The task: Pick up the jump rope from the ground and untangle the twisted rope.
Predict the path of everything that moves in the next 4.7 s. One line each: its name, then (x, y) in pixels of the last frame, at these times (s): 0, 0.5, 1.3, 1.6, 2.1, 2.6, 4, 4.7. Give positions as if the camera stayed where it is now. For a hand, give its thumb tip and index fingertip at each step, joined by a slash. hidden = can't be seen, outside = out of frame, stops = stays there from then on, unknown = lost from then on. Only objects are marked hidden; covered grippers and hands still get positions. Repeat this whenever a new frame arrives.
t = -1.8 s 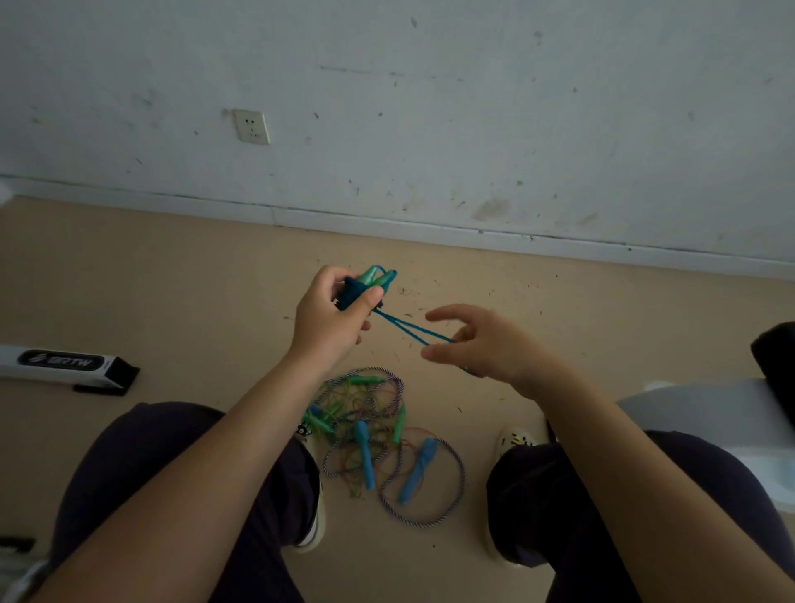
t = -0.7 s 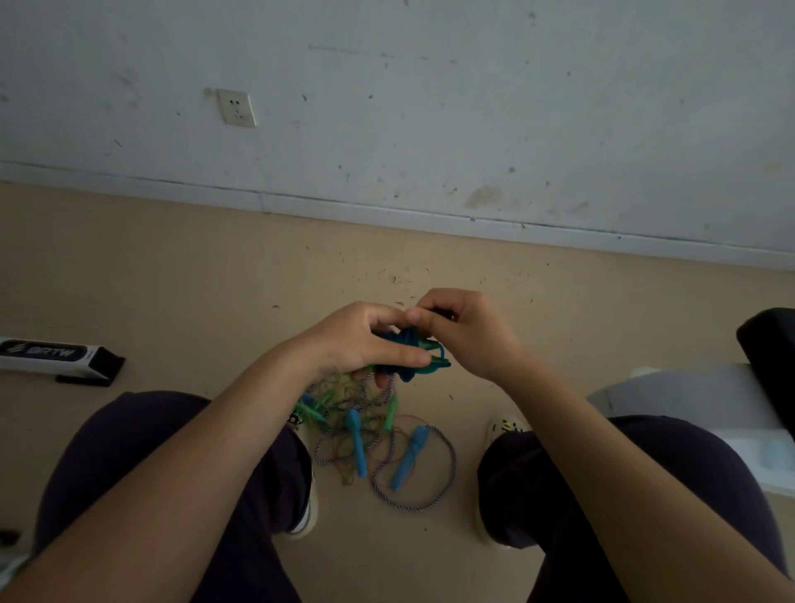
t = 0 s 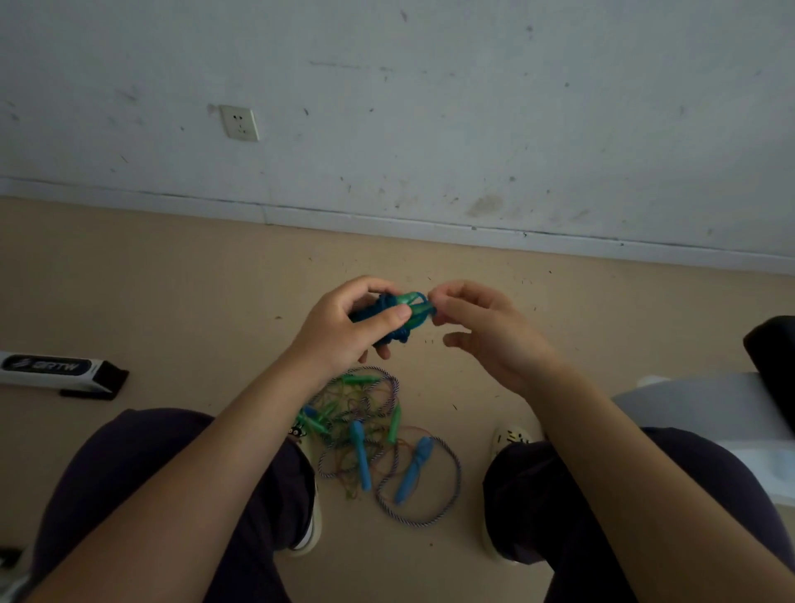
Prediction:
teal-blue jump rope with green handles: (393, 315) (398, 315) (403, 327) (400, 326) (401, 344) (401, 341) (396, 335) (396, 320)
left hand: (404, 308)/(407, 296) (402, 308)/(405, 296) (414, 319)/(415, 305) (415, 322)/(415, 304) (408, 347)/(417, 318) (410, 341)/(427, 315) (412, 334)/(416, 304) (407, 317)/(405, 295)
right hand: (434, 302)/(427, 303) (431, 314)/(423, 315) (437, 298)/(432, 297) (438, 305)/(432, 295) (436, 329)/(424, 317) (440, 342)/(427, 330) (428, 338)/(429, 319) (430, 319)/(431, 298)

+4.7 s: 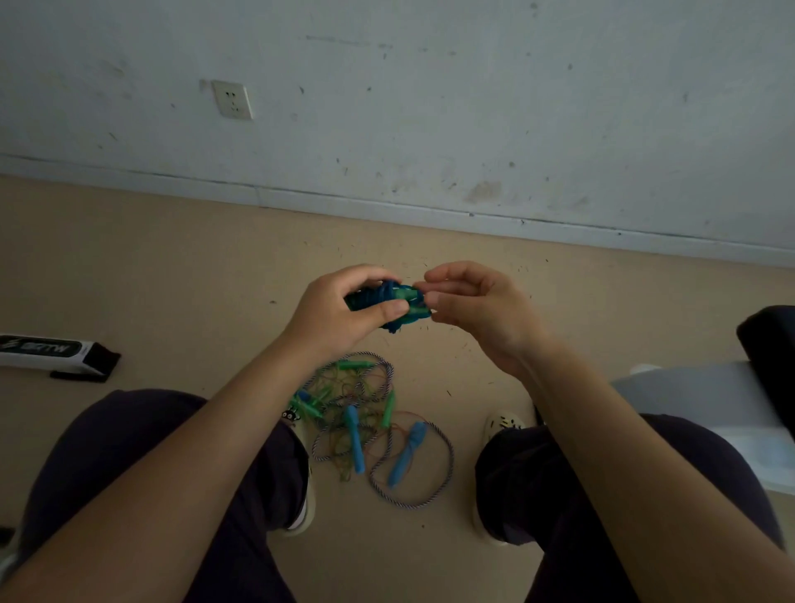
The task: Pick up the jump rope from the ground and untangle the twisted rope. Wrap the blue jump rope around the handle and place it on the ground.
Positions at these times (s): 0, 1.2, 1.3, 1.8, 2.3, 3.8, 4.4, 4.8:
teal-blue jump rope with green handles: (391, 303) (393, 304) (395, 304) (396, 303) (390, 307) (387, 279) (408, 294) (408, 294)
purple striped jump rope with blue handles: (386, 438) (386, 438) (386, 438) (386, 438) (386, 438) (386, 438) (386, 438) (374, 421)
left hand: (403, 300)/(401, 278) (406, 307)/(405, 281) (409, 307)/(407, 279) (409, 303)/(409, 279) (408, 300)/(411, 272) (396, 272)/(377, 273) (370, 320)/(355, 318) (354, 375)/(340, 381)
right hand: (426, 302)/(428, 282) (424, 307)/(429, 291) (426, 303)/(431, 286) (432, 295)/(431, 276) (422, 304)/(425, 298) (418, 266)/(426, 276) (398, 316)/(417, 318) (372, 385)/(377, 392)

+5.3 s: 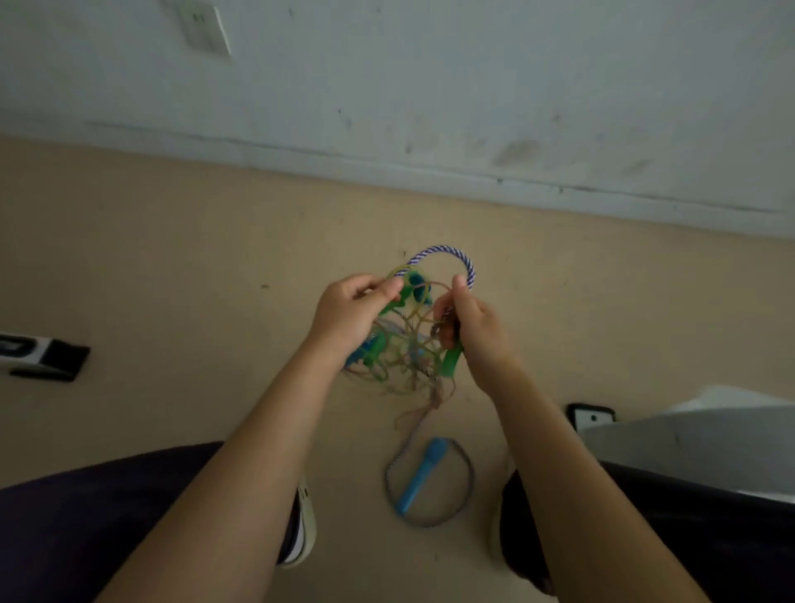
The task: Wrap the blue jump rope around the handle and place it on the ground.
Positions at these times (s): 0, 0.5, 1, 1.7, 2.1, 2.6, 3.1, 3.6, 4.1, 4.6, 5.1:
purple striped jump rope with blue handles: (432, 323) (561, 390) (476, 513) (461, 443) (448, 396) (452, 508) (424, 496) (453, 386) (454, 410) (456, 471) (465, 487)
tangle of thin green and orange jump ropes: (395, 342) outside outside outside outside outside outside outside outside outside outside
left hand: (397, 282)/(395, 298) (395, 256)/(405, 289) (503, 476)/(486, 404) (467, 392)/(498, 407) (378, 384)/(325, 410) (493, 452)/(477, 483) (463, 394)/(468, 412) (367, 398)/(363, 401) (419, 415)/(393, 430) (467, 426)/(458, 462) (470, 444)/(454, 493)
right hand: (451, 276)/(435, 318) (621, 245)/(609, 377) (480, 386)/(469, 420) (500, 375)/(479, 402) (562, 396)/(579, 395) (435, 485)/(430, 399) (430, 486)/(433, 397) (627, 351)/(627, 387) (500, 398)/(525, 440) (456, 445)/(482, 482) (473, 472)/(483, 479)

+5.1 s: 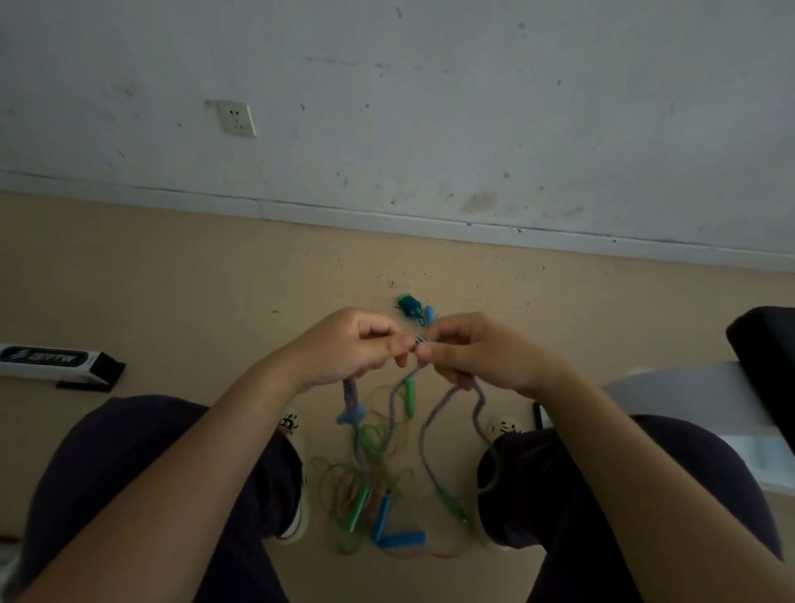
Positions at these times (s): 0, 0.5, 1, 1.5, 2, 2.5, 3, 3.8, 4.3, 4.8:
purple striped jump rope with blue handles: (414, 367) (412, 330) (402, 324) (405, 340) (404, 366) (398, 321) (389, 320) (402, 361) (380, 321) (401, 345)
tangle of thin green and orange jump ropes: (366, 489) (359, 489) (356, 474) (356, 474) (356, 474) (356, 474) (356, 474) (360, 463) (354, 443) (360, 446)
left hand: (413, 337)/(406, 364) (393, 319)/(389, 344) (382, 339)/(377, 356) (406, 354)/(398, 364) (425, 389)/(403, 374) (407, 342)/(379, 341) (389, 340)/(344, 337) (418, 379)/(388, 368) (387, 323)/(355, 333) (409, 354)/(404, 346)
right hand: (415, 350)/(424, 364) (433, 316)/(438, 337) (467, 286)/(458, 309) (448, 295)/(443, 321) (408, 347)/(414, 364) (456, 288)/(445, 324) (436, 311)/(459, 333) (405, 337)/(421, 362) (485, 268)/(476, 301) (410, 348)/(408, 343)

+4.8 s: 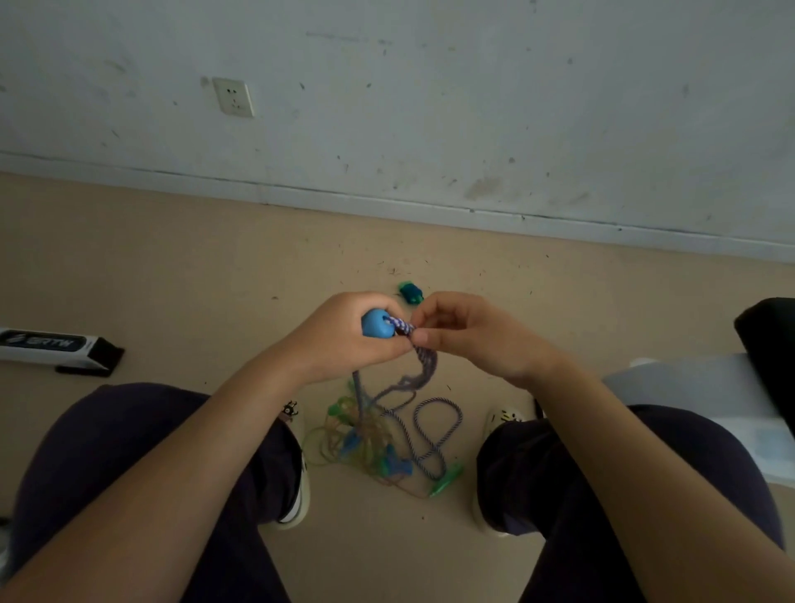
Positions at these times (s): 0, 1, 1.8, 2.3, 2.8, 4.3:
purple striped jump rope with blue handles: (404, 333) (395, 319) (392, 322) (403, 339) stops
tangle of thin green and orange jump ropes: (363, 438) (364, 441) (365, 440) (377, 442) (384, 434) (388, 438)
left hand: (412, 342)/(407, 335) (401, 323)/(394, 321) (401, 321)/(390, 322) (420, 314)/(409, 316) (416, 345)/(410, 324) (417, 336)/(401, 340)
right hand: (413, 337)/(411, 331) (447, 291)/(449, 286) (466, 276)/(466, 280) (400, 359)/(400, 345) (420, 320)/(416, 321) (426, 314)/(427, 320)

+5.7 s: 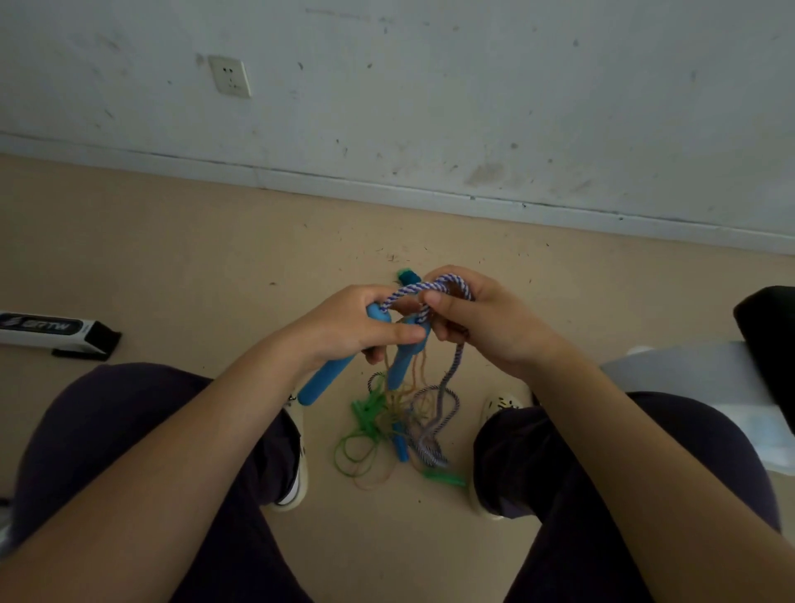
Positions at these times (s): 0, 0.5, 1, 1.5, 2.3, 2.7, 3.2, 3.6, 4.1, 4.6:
purple striped jump rope with blue handles: (397, 326) (396, 328) (398, 327) (389, 327) (406, 308) (403, 313) (403, 321) (409, 322) (414, 263) (354, 218)
left hand: (425, 331)/(426, 309) (417, 310)/(405, 306) (419, 316)/(416, 300) (415, 342)/(403, 322) (405, 304)/(410, 312) (413, 340)/(410, 327) (421, 339)/(420, 329) (431, 338)/(428, 330) (404, 301)/(400, 311) (358, 244)/(355, 257)
right hand: (426, 294)/(418, 298) (421, 294)/(414, 294) (427, 288)/(420, 290) (429, 314)/(426, 304) (432, 295)/(438, 295) (427, 282)/(430, 266) (423, 283)/(417, 270) (424, 269)/(423, 279) (475, 237)/(467, 256) (444, 275)/(443, 279)

